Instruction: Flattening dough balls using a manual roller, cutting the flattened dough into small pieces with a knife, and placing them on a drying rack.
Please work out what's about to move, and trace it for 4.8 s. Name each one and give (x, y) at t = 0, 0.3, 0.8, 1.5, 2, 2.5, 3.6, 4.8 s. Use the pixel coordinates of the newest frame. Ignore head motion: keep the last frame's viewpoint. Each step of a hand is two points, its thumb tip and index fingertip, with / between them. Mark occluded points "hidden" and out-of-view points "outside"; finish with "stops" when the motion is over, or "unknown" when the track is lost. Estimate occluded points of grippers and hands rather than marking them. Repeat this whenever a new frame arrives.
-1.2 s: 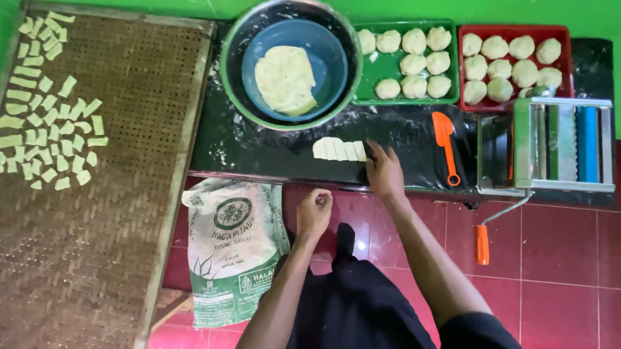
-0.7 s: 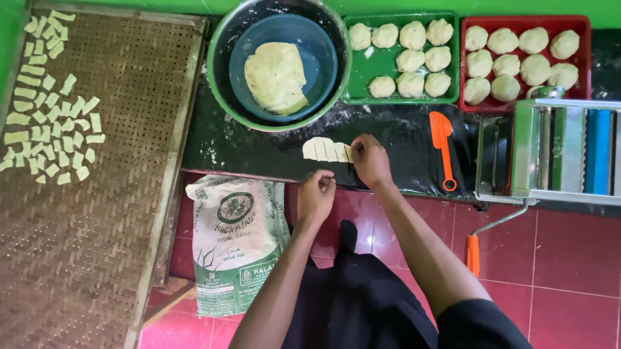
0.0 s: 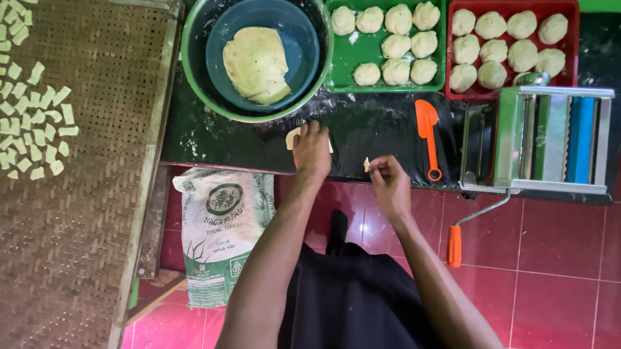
small cut dough piece: (367, 165) (365, 164) (352, 162) (222, 190) (185, 209) (119, 210) (65, 171) (65, 171)
small cut dough piece: (330, 146) (327, 147) (335, 149) (142, 198) (93, 197) (64, 210) (54, 221) (51, 197)
left hand: (321, 142)/(324, 135) (317, 143)/(324, 135) (328, 148)/(330, 147) (146, 203)/(138, 195) (103, 201)/(91, 196) (76, 215)/(71, 209) (85, 220)/(76, 218) (252, 198)/(250, 191)
right hand: (371, 172)/(370, 168) (371, 169)/(369, 167) (360, 167)/(358, 164) (234, 190)/(232, 187) (197, 207)/(198, 205) (132, 207)/(134, 203) (88, 180)/(88, 169) (320, 174)/(316, 166)

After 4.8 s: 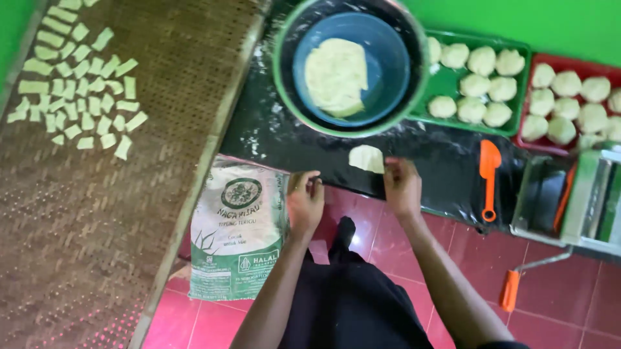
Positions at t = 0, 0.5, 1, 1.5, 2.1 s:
small cut dough piece: (377, 161) (363, 155) (373, 160) (396, 171) (397, 174)
left hand: (319, 182)/(320, 175) (338, 194)/(340, 186) (352, 166)/(352, 144) (354, 152)/(360, 143) (368, 153)/(379, 147)
right hand: (388, 174)/(385, 164) (367, 154)/(369, 152) (384, 164)/(381, 157) (408, 176)/(408, 172) (408, 180)/(407, 176)

